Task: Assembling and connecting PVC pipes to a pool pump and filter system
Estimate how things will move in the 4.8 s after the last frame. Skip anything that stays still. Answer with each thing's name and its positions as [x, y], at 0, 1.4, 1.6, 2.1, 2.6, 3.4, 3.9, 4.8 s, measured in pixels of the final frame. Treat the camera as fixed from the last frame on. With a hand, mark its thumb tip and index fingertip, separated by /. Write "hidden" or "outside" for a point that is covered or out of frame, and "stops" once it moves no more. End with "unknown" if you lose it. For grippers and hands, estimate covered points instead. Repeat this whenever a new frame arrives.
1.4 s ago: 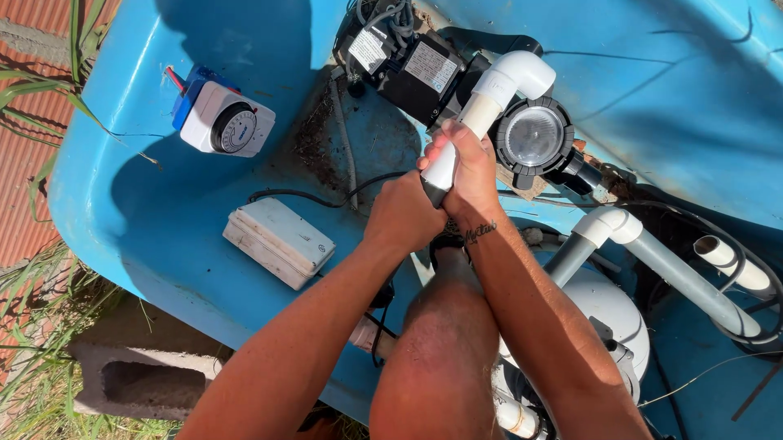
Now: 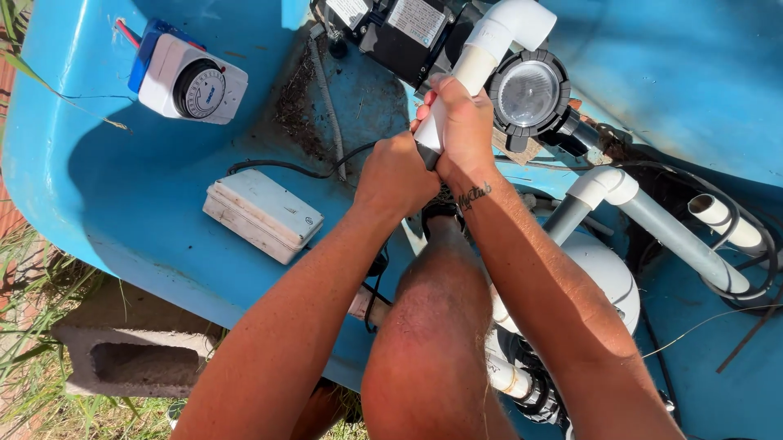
white PVC pipe with elbow fitting: [472, 68] [479, 61] [479, 58] [469, 55] [468, 59] [458, 62] [462, 53] [456, 62]
dark gray pipe piece: [417, 166] [411, 165] [411, 162] [411, 167] [412, 167] [407, 168] stops
left hand: [425, 172]/[416, 156] [434, 159]/[419, 156] [435, 156]/[418, 156] [437, 159]/[416, 162] [435, 172]/[419, 162] [431, 169]/[413, 161] [425, 155]/[412, 155] [429, 148]/[418, 157]
right hand: [435, 78]/[431, 78] [446, 61]/[439, 75] [443, 70]/[443, 77] [437, 80]/[435, 75] [432, 74]/[438, 88] [423, 76]/[423, 81] [434, 64]/[430, 82] [414, 80]/[418, 85]

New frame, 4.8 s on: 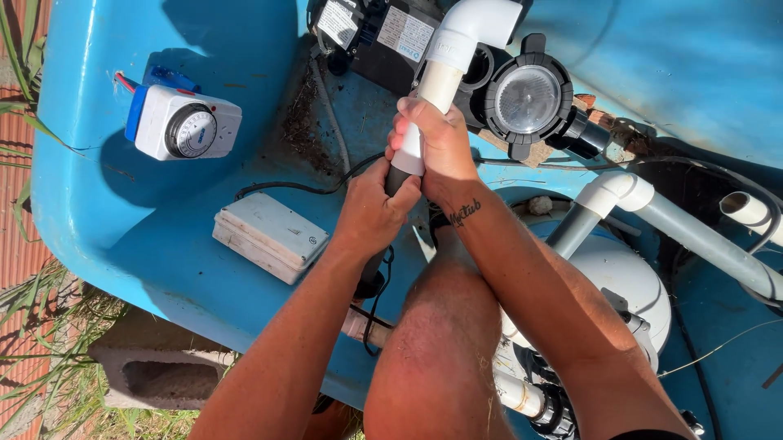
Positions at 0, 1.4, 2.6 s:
white PVC pipe with elbow fitting: [439, 83] [429, 85] [462, 41]
left hand: [417, 172]/[410, 179] [416, 176]/[399, 183] [426, 193]/[399, 180]
right hand: [398, 104]/[403, 109] [394, 112]/[397, 107] [419, 71]/[417, 74]

